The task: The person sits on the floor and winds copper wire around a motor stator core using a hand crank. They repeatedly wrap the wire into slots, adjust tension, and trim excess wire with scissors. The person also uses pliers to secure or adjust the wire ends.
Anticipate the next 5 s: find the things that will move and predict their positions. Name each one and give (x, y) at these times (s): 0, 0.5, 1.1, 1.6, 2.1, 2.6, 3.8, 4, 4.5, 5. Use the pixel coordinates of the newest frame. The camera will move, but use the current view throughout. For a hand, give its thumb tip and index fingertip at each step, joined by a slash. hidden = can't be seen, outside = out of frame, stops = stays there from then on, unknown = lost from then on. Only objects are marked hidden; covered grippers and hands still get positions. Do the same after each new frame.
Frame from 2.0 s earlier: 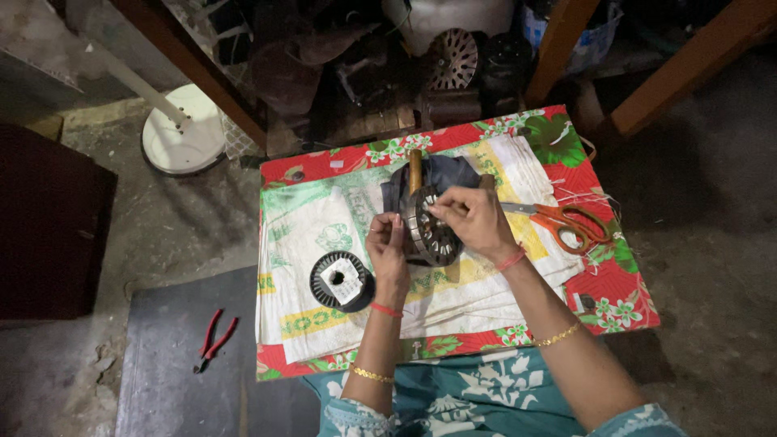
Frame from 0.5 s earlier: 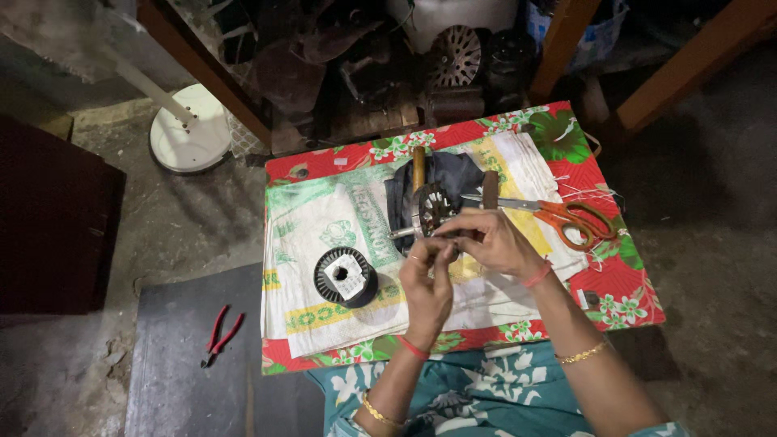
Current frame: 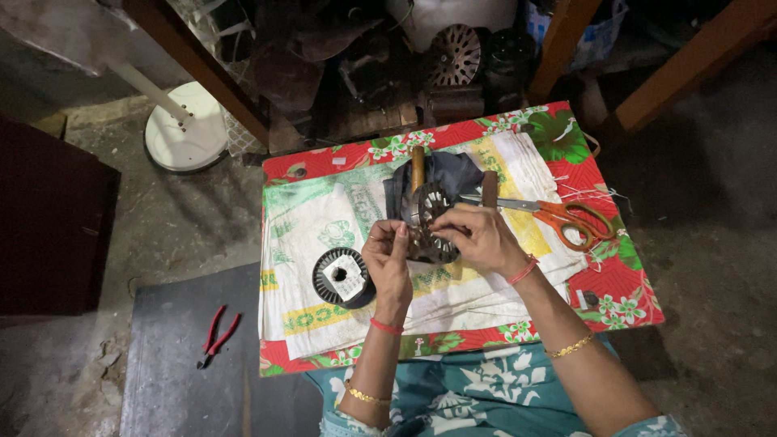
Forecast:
thin copper wire: (421, 229) (427, 230) (445, 214) (482, 221) (447, 239) (423, 229) (440, 218) (468, 210) (488, 245) (435, 236)
left hand: (402, 226)/(404, 227) (402, 222)/(404, 226) (411, 222)/(412, 224) (452, 240)/(448, 220) (450, 253)/(451, 253) (406, 229)/(409, 230) (410, 223)/(411, 224) (405, 223)/(401, 220) (477, 247)/(482, 235) (434, 247)/(437, 248)
right hand: (440, 233)/(438, 225) (439, 233)/(442, 228) (458, 214)/(458, 215) (506, 229)/(508, 228) (463, 241)/(446, 231) (440, 230)/(438, 224) (453, 218)/(457, 219) (491, 211)/(493, 211) (503, 246)/(501, 243) (446, 242)/(438, 229)

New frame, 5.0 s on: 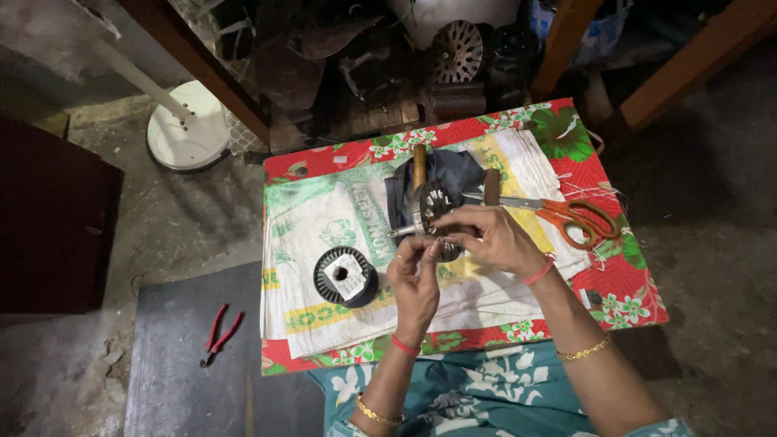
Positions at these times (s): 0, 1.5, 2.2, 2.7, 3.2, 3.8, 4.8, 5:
thin copper wire: (437, 234) (434, 205) (489, 215) (492, 205) (500, 209) (502, 199) (446, 234) (440, 236)
left hand: (436, 245)/(439, 247) (403, 215)/(407, 223) (442, 225)/(439, 205) (517, 286)/(507, 251) (506, 285)/(506, 267) (502, 346)/(496, 345) (445, 247)/(449, 245) (439, 241)/(446, 242)
right hand: (449, 241)/(440, 227) (444, 206)/(448, 206) (530, 221)/(531, 219) (549, 201)/(537, 206) (563, 208)/(543, 211) (558, 192)/(551, 192) (456, 236)/(442, 226) (456, 239)/(437, 229)

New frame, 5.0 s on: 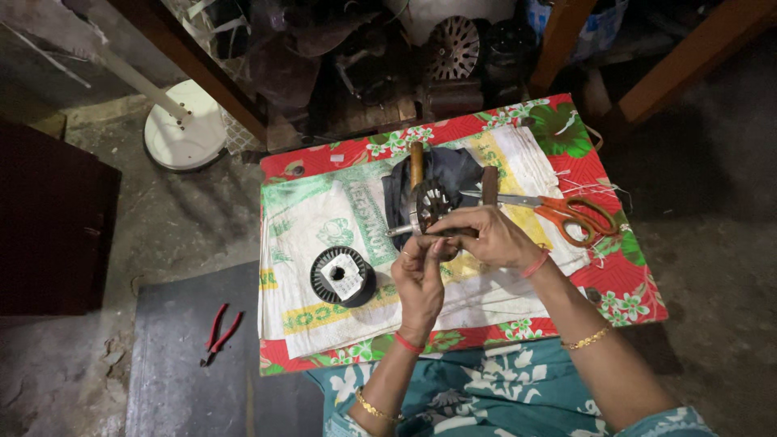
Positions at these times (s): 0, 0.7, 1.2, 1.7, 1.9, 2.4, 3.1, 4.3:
thin copper wire: (437, 235) (420, 221) (425, 212) (464, 205) (477, 208) (472, 235) (420, 228) (423, 225)
left hand: (436, 241)/(443, 241) (399, 219)/(403, 224) (396, 215)/(402, 223) (401, 220)/(395, 214) (412, 222)/(404, 212) (457, 252)/(458, 250) (405, 228)/(406, 230) (402, 219)/(402, 221)
right hand: (454, 238)/(435, 228) (437, 228)/(433, 222) (438, 213)/(441, 215) (491, 202)/(495, 203) (515, 207)/(519, 208) (481, 234)/(476, 224) (438, 235)/(433, 227) (437, 227)/(439, 223)

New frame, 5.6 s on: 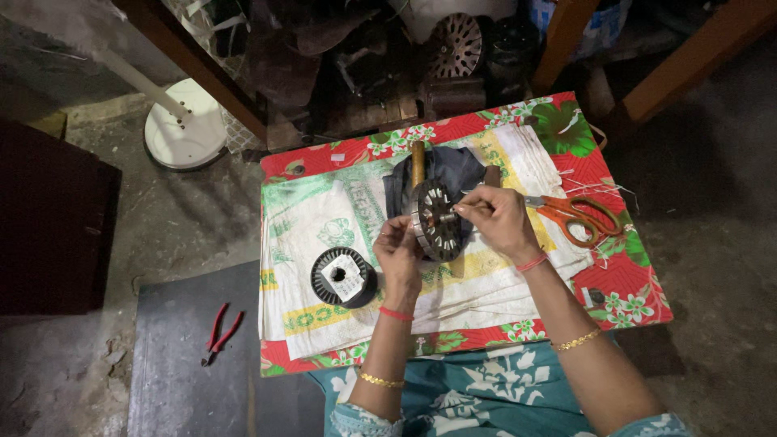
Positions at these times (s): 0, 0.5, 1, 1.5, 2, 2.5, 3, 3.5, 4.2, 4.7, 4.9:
thin copper wire: (446, 211) (463, 207) (481, 218) (481, 241) (429, 232) (426, 226) (427, 225) (422, 224) (431, 212) (476, 209) (485, 218)
left hand: (413, 223)/(411, 220) (413, 232)/(407, 222) (453, 237)/(451, 213) (466, 266)/(476, 251) (418, 235)/(422, 233) (416, 226)/(419, 228) (418, 226)/(421, 228) (406, 225)/(411, 226) (407, 220)/(411, 218) (403, 221)/(398, 216) (455, 239)/(451, 214)
right hand: (458, 208)/(462, 211) (487, 205)/(489, 204) (508, 227)/(507, 223) (486, 239)/(476, 225) (441, 236)/(437, 230) (438, 233)/(435, 227) (437, 231)/(435, 227) (437, 233)/(435, 227) (440, 212)/(442, 212) (508, 209)/(511, 208) (517, 229)/(518, 227)

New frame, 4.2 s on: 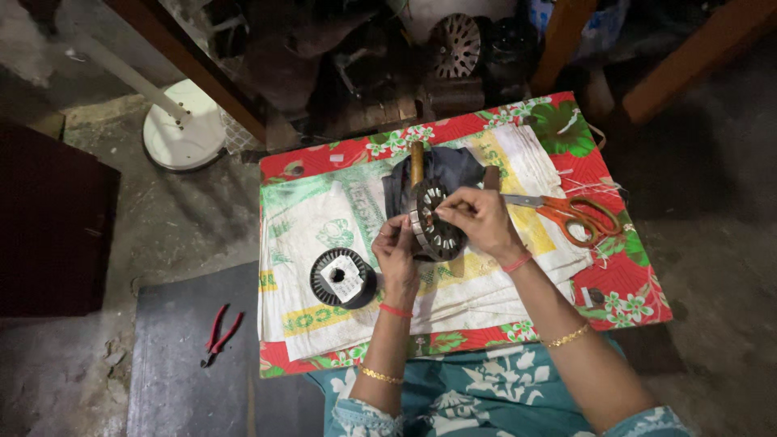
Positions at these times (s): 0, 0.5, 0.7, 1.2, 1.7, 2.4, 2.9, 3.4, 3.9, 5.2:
thin copper wire: (431, 212) (476, 210) (485, 219) (442, 235) (430, 230) (436, 222) (446, 210) (478, 217) (482, 230) (474, 226)
left hand: (407, 221)/(412, 219) (403, 222)/(398, 217) (455, 240)/(451, 215) (443, 242)/(447, 242) (419, 236)/(423, 234) (398, 227)/(401, 228) (410, 221)/(413, 222) (415, 230)/(409, 223) (483, 283)/(463, 249) (362, 234)/(353, 231)
right hand: (440, 213)/(443, 213) (508, 210)/(511, 209) (517, 230)/(519, 228) (452, 240)/(442, 225) (447, 235)/(439, 227) (449, 222)/(452, 222) (460, 208)/(467, 210) (514, 220)/(515, 220) (511, 236)/(504, 234) (515, 231)/(511, 234)

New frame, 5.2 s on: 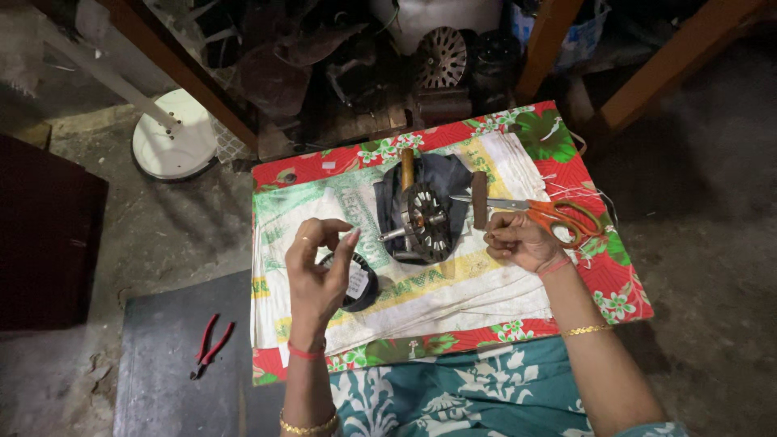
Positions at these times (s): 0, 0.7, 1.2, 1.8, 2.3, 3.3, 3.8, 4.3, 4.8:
thin copper wire: (461, 227) (463, 227) (461, 230) (466, 238) (431, 240) (413, 234) (408, 215) (418, 210) (453, 216)
left hand: (352, 235)/(344, 232) (342, 231)/(317, 202) (493, 409)/(476, 380) (449, 260)/(453, 246) (433, 249)/(436, 249) (389, 232)/(394, 234) (387, 222)/(392, 225) (394, 220)/(399, 221) (392, 223)/(387, 218)
right hand: (501, 233)/(497, 236) (501, 234)/(497, 236) (500, 234)/(495, 236) (474, 237)/(469, 229) (435, 245)/(423, 231) (426, 237)/(426, 231) (413, 213)/(420, 212) (428, 211)/(434, 211) (480, 219)/(482, 220)

